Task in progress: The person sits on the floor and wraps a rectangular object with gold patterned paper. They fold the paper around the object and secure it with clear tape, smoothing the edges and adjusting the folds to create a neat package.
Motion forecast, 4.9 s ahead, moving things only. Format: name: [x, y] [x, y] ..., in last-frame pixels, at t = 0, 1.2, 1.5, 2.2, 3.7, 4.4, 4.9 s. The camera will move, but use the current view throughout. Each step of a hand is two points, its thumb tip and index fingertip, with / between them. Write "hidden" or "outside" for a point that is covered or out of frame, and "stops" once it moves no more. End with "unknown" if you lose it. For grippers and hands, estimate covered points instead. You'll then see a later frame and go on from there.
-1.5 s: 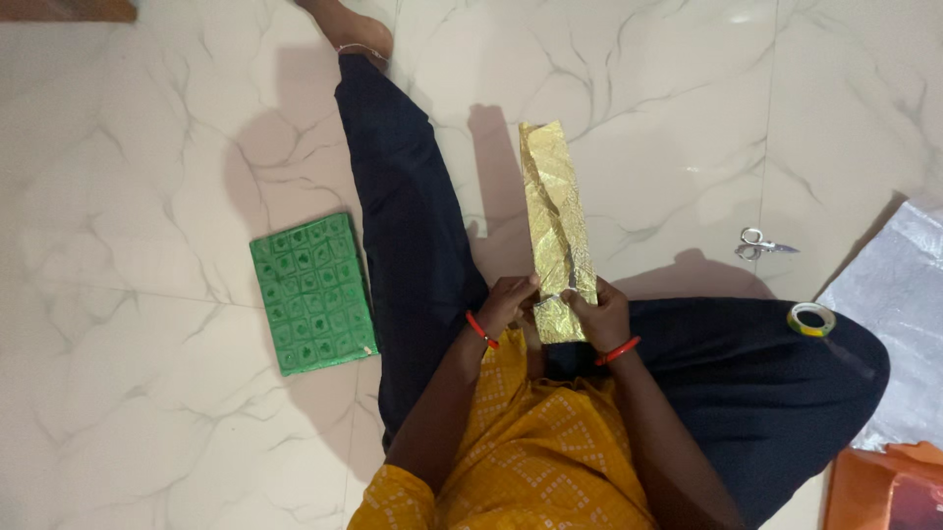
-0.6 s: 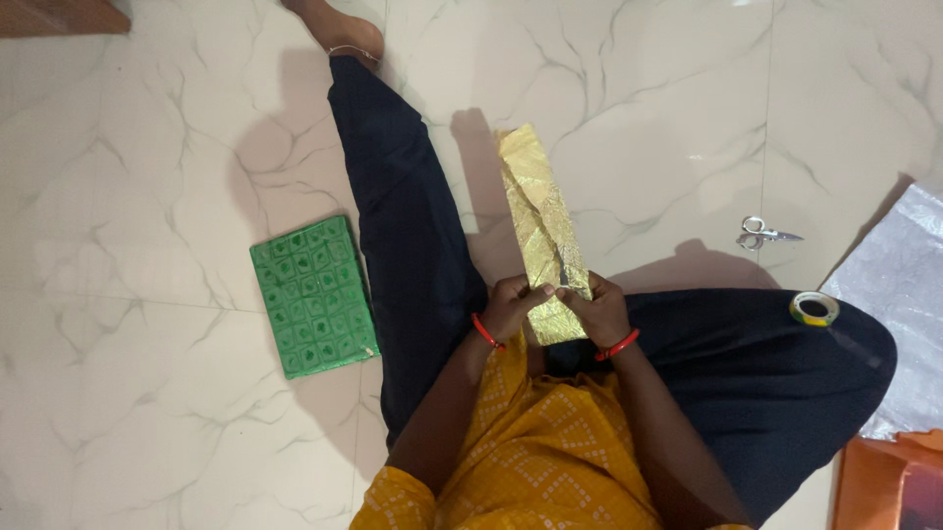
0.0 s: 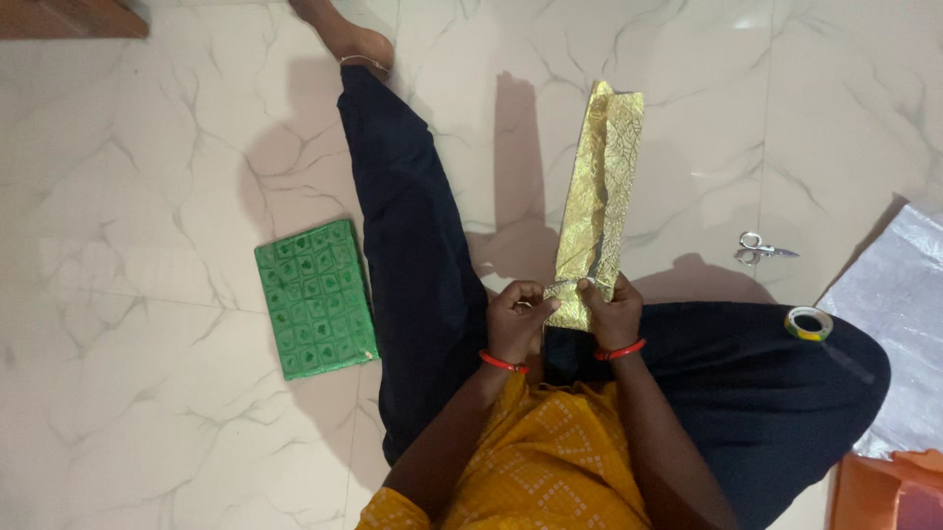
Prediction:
gold paper-wrapped package: [598, 206] [667, 197] [673, 196] [635, 206] [592, 222] [564, 226] [566, 227]
left hand: [556, 302]/[545, 295] [577, 309]/[570, 302] [585, 307]/[576, 291] [573, 296]/[560, 274] [557, 300]/[556, 281] [553, 291]/[546, 290] [554, 296]/[547, 292]
right hand: [583, 281]/[586, 281] [611, 287]/[617, 284] [613, 285]/[619, 281] [596, 288]/[598, 284] [582, 293]/[581, 290] [595, 282]/[601, 278] [613, 280]/[591, 271]

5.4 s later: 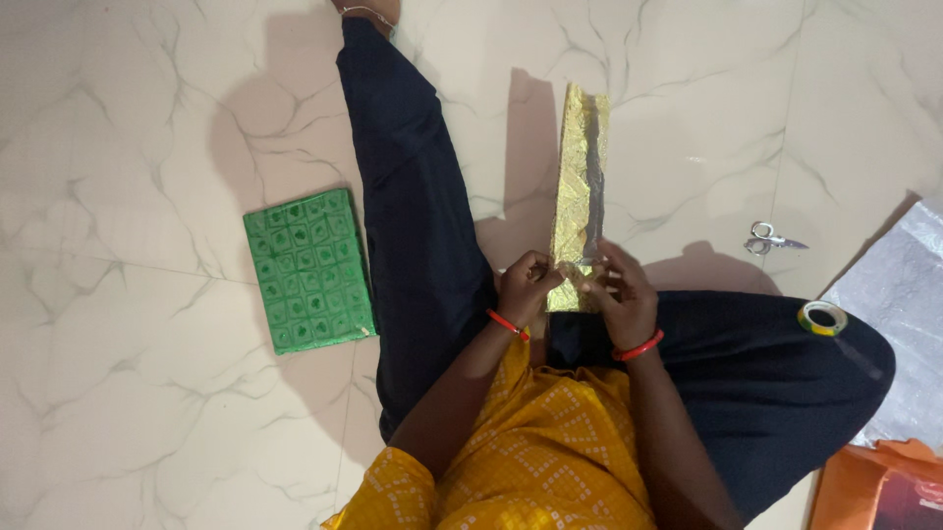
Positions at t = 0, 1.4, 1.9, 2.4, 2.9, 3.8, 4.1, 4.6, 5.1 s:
gold paper-wrapped package: [579, 199] [610, 247] [616, 245] [627, 244] [600, 212] [587, 184] [596, 184] [600, 199] [605, 187]
left hand: [562, 275]/[554, 269] [569, 286]/[566, 288] [566, 281]/[567, 285] [568, 277]/[566, 278] [557, 267]/[548, 262] [548, 259]/[538, 254] stops
right hand: [582, 284]/[603, 241] [578, 285]/[584, 281] [579, 283]/[584, 283] [574, 288]/[590, 281] [620, 305]/[588, 271] [588, 282]/[600, 273] [587, 281]/[588, 276] [606, 277]/[617, 273] [600, 285]/[590, 278]

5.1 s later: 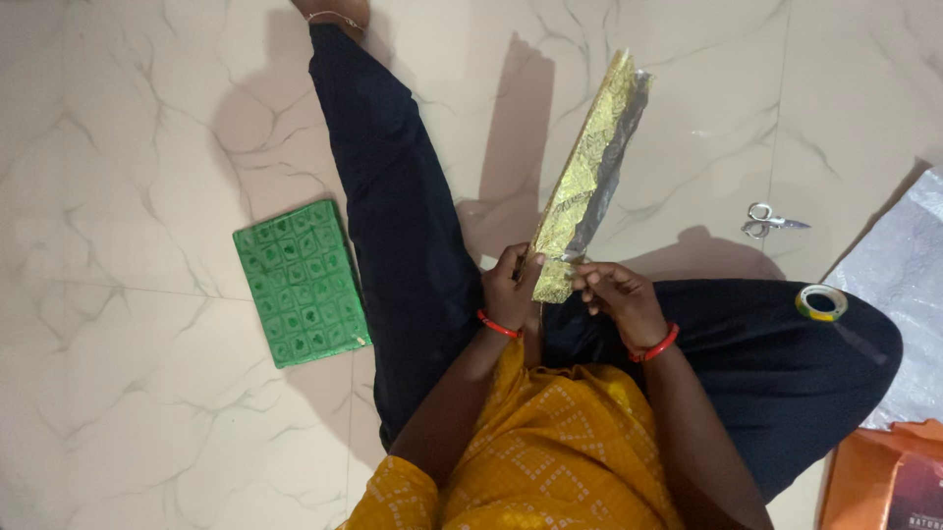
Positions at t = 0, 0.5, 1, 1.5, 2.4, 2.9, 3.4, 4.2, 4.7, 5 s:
gold paper-wrapped package: [591, 178] [593, 178] [587, 180] [585, 187] [584, 180] [584, 183] [583, 180] [531, 203] [518, 205] [509, 208]
roll of clear tape: [821, 303] [821, 303] [821, 303] [821, 303] [821, 303] [821, 303] [821, 303] [811, 308] [788, 193] [780, 182]
left hand: [540, 257]/[532, 249] [545, 256]/[538, 247] [546, 255]/[537, 248] [544, 261]/[544, 257] [547, 258]/[548, 253] [549, 250]/[547, 254] [542, 262]/[546, 250] [512, 239]/[519, 238] [499, 246]/[507, 241] [488, 255]/[496, 250]
right hand: [592, 279]/[582, 273] [583, 277]/[586, 265] [596, 266]/[595, 273] [593, 267]/[598, 276] [592, 260]/[581, 259] [687, 296]/[707, 267] [729, 328]/[765, 304] [779, 326]/[810, 308] [837, 197]/[791, 201] [761, 190]/[775, 194]

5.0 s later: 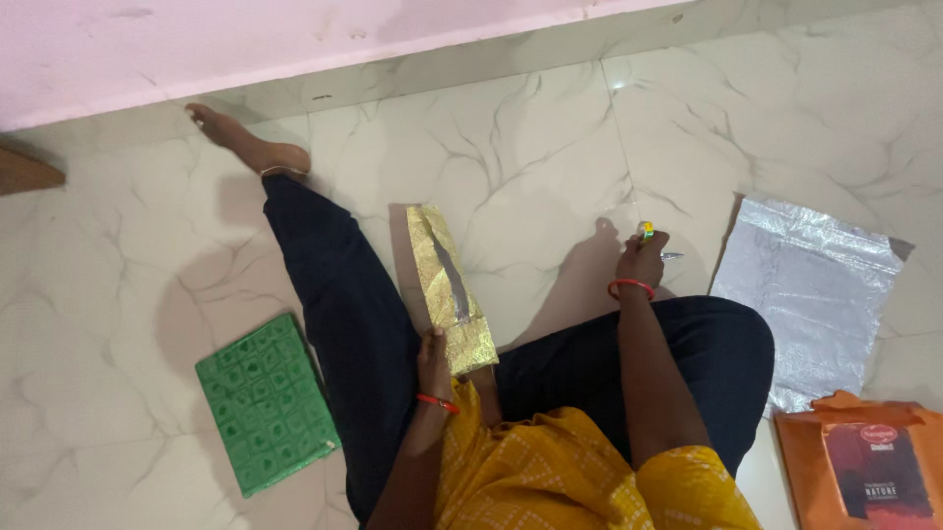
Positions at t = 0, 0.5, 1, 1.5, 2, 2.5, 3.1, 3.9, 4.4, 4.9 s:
gold paper-wrapped package: [449, 290] [455, 288] [444, 279] [438, 275] [466, 278] [460, 275] [465, 263] [447, 235] [474, 243] [507, 250]
roll of clear tape: [645, 230] [558, 251] [552, 276] [545, 304] [537, 338] [532, 306] [596, 257] [518, 316] [531, 348] [486, 361]
small metal scissors: [662, 255] [561, 233] stops
left hand: [438, 331]/[446, 329] [441, 329]/[449, 327] [440, 310]/[445, 306] [432, 307]/[438, 303] [452, 301]/[460, 300] [451, 298]/[453, 300] [454, 312]/[460, 310] [443, 280]/[452, 281] [465, 283]/[472, 291] [491, 294]/[491, 299]
right hand: [632, 236]/[644, 237] [562, 258]/[564, 244] [539, 338]/[542, 326] [640, 351]/[645, 324] [536, 342]/[548, 338] [530, 315]/[536, 300] [568, 274]/[587, 248] [514, 341]/[521, 326] [529, 370]/[532, 354] [479, 371]/[479, 355]

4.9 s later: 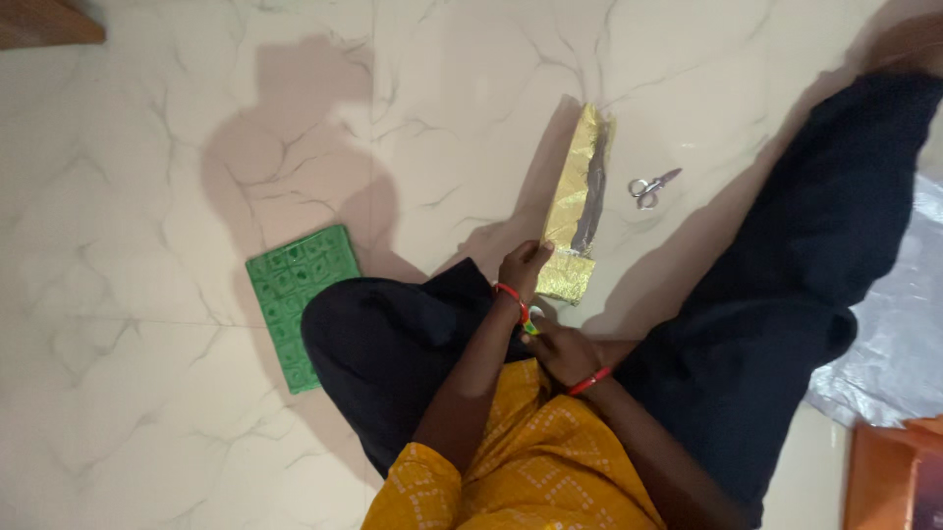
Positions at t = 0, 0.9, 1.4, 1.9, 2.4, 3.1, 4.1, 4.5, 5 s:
gold paper-wrapped package: [579, 203] [542, 231] [550, 245] [553, 246] [554, 234] stops
roll of clear tape: [532, 322] [578, 273] [575, 283] [581, 285] [566, 274] [555, 283] [557, 279] [544, 286] [565, 304]
left hand: [550, 249]/[546, 252] [545, 280]/[535, 293] [537, 316]/[534, 285] [551, 278]/[545, 269] [563, 284]/[568, 275] [547, 291]/[547, 286] [556, 284]/[554, 280] [542, 292]/[536, 294] [557, 296]/[551, 295]
right hand: [526, 341]/[528, 320] [569, 297]/[567, 282] [568, 308]/[561, 294] [570, 306]/[563, 295] [563, 309]/[557, 279] [554, 327]/[551, 291] [601, 287]/[595, 286] [573, 325]/[581, 319] [578, 295]/[569, 279]

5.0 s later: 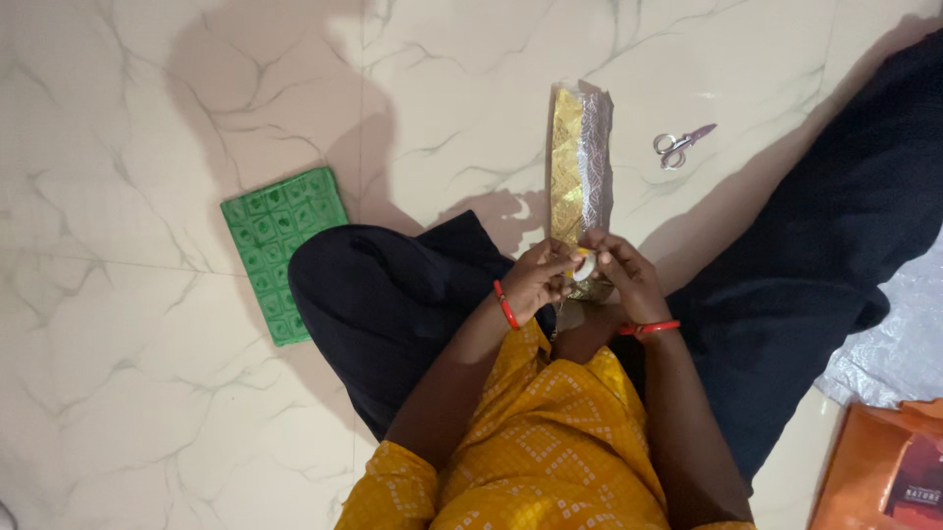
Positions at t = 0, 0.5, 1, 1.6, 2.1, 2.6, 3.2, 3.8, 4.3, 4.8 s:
gold paper-wrapped package: [581, 191] [581, 191] [581, 191] [581, 191] [581, 191] [581, 191] [581, 191] [581, 191] [581, 191] [596, 203]
roll of clear tape: [584, 265] [700, 312] [806, 377] [810, 372] [789, 368] [745, 376] [748, 381] [773, 379] [785, 377] [785, 377]
left hand: [576, 257]/[568, 254] [659, 313]/[670, 305] [725, 325]/[733, 320] [763, 355]/[777, 322] [720, 351]/[718, 304] [677, 293]/[681, 273] [701, 410]/[731, 361] [676, 366]/[701, 319] [584, 259]/[560, 219] [578, 246]/[553, 203]
right hand: [600, 257]/[591, 239] [718, 327]/[721, 310] [822, 395]/[829, 381] [835, 392]/[842, 374] [791, 389]/[805, 363] [774, 392]/[757, 384] [774, 392]/[761, 390] [804, 390]/[777, 377] [687, 296]/[697, 275] [605, 247]/[635, 228]

